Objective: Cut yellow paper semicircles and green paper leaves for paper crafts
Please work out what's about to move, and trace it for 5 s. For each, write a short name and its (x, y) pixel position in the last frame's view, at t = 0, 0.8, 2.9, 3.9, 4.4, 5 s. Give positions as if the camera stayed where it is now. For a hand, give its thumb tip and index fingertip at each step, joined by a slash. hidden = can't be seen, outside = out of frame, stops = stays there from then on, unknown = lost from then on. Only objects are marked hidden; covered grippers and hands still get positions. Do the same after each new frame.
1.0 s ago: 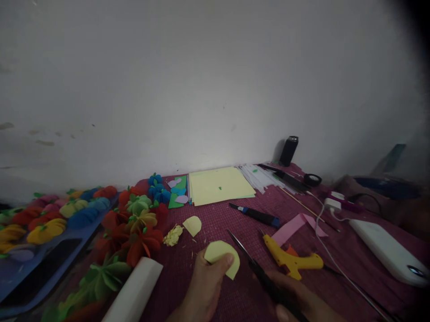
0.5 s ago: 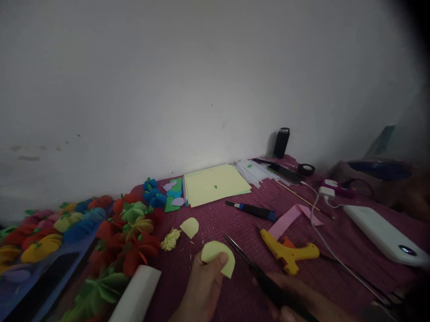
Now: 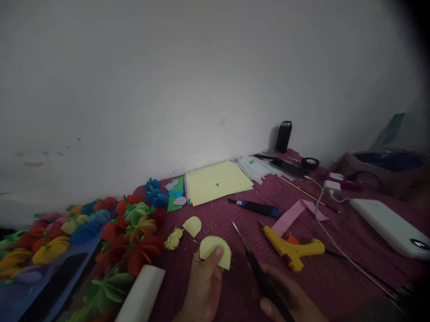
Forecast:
yellow paper semicircle stack: (216, 250) (234, 256) (233, 269) (237, 274) stops
black scissors: (258, 271) (262, 249) (282, 269) (277, 274) (275, 277) (286, 271)
left hand: (222, 248)/(217, 245) (228, 255)/(230, 247) (241, 273)/(244, 268) (247, 277)/(251, 279) (247, 279)/(249, 282) (248, 281)/(243, 278)
right hand: (257, 298)/(249, 263) (243, 264)/(248, 238) (308, 298)/(280, 257) unknown

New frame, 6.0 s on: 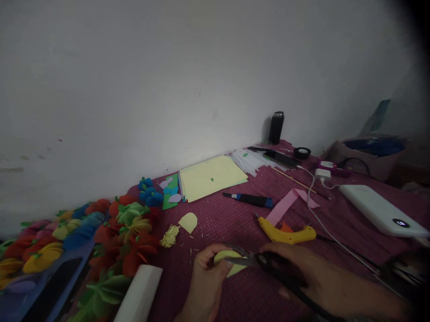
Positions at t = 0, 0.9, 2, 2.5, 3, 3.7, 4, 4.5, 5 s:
yellow paper semicircle stack: (230, 261) (232, 263) (233, 262) (232, 262) (227, 256) (227, 252) (228, 250) (234, 253) (233, 254)
black scissors: (269, 263) (267, 264) (268, 262) (271, 244) (259, 241) (257, 188) (259, 192) (262, 194) (262, 194)
left hand: (234, 262)/(230, 252) (237, 264)/(236, 264) (236, 263)/(235, 259) (236, 257)/(232, 252) (228, 249)/(228, 245) (228, 256)/(221, 235) (229, 252)/(227, 249) (233, 251)/(238, 251) (230, 246)/(236, 246)
right hand: (286, 290)/(262, 254) (285, 291)/(263, 261) (277, 268)/(277, 274) (280, 266)/(262, 238) (271, 256)/(257, 231) (270, 192)/(259, 185) (274, 194)/(260, 190) (247, 260)/(241, 242) (239, 252)/(243, 259)

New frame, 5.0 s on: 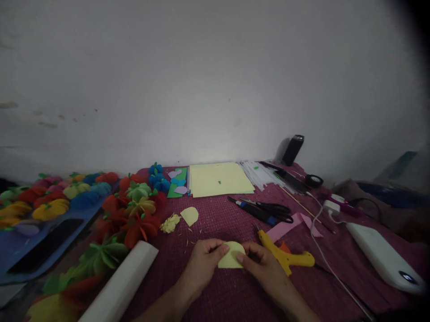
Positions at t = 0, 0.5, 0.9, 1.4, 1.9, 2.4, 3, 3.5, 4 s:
yellow paper semicircle stack: (231, 255) (233, 254) (234, 258) (232, 270) (232, 263) (236, 255) (235, 255) (247, 269) (234, 266)
left hand: (230, 246)/(235, 249) (237, 263)/(237, 263) (234, 257)/(232, 266) (235, 255)/(234, 268) (234, 253)/(237, 259) (238, 259)/(239, 262) (239, 265)/(238, 260) (237, 258)/(244, 259) (234, 254)/(234, 261)
right hand: (237, 255)/(239, 262) (236, 259)/(236, 262) (236, 263)/(240, 269) (237, 259)/(243, 275) (238, 258)/(236, 269) (240, 256)/(241, 267) (239, 257)/(238, 262) (248, 269)/(243, 238) (236, 268)/(234, 276)

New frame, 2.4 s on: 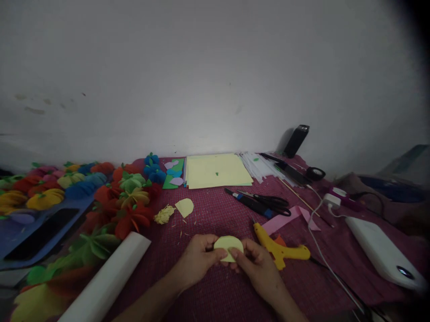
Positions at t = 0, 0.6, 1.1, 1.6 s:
yellow paper semicircle stack: (228, 248) (227, 248) (238, 263) (226, 259)
right hand: (232, 249)/(234, 260) (232, 250)/(230, 254) (240, 263)/(236, 232) (227, 261)/(225, 268)

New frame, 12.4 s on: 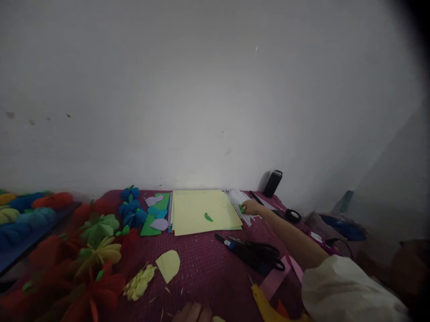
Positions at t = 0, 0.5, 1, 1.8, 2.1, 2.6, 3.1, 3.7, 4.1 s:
green paper leaf: (208, 216) (208, 216) (208, 216) (208, 219) (212, 216) (247, 318) outside outside (248, 311)
small green paper strip: (242, 208) (247, 205) (253, 227) (250, 232) stops
right hand: (241, 209)/(240, 207) (247, 208)/(245, 206) (252, 225)/(250, 222) (204, 222)/(205, 219) (210, 220)/(211, 219) (251, 320)/(247, 310) outside outside outside/(251, 312)

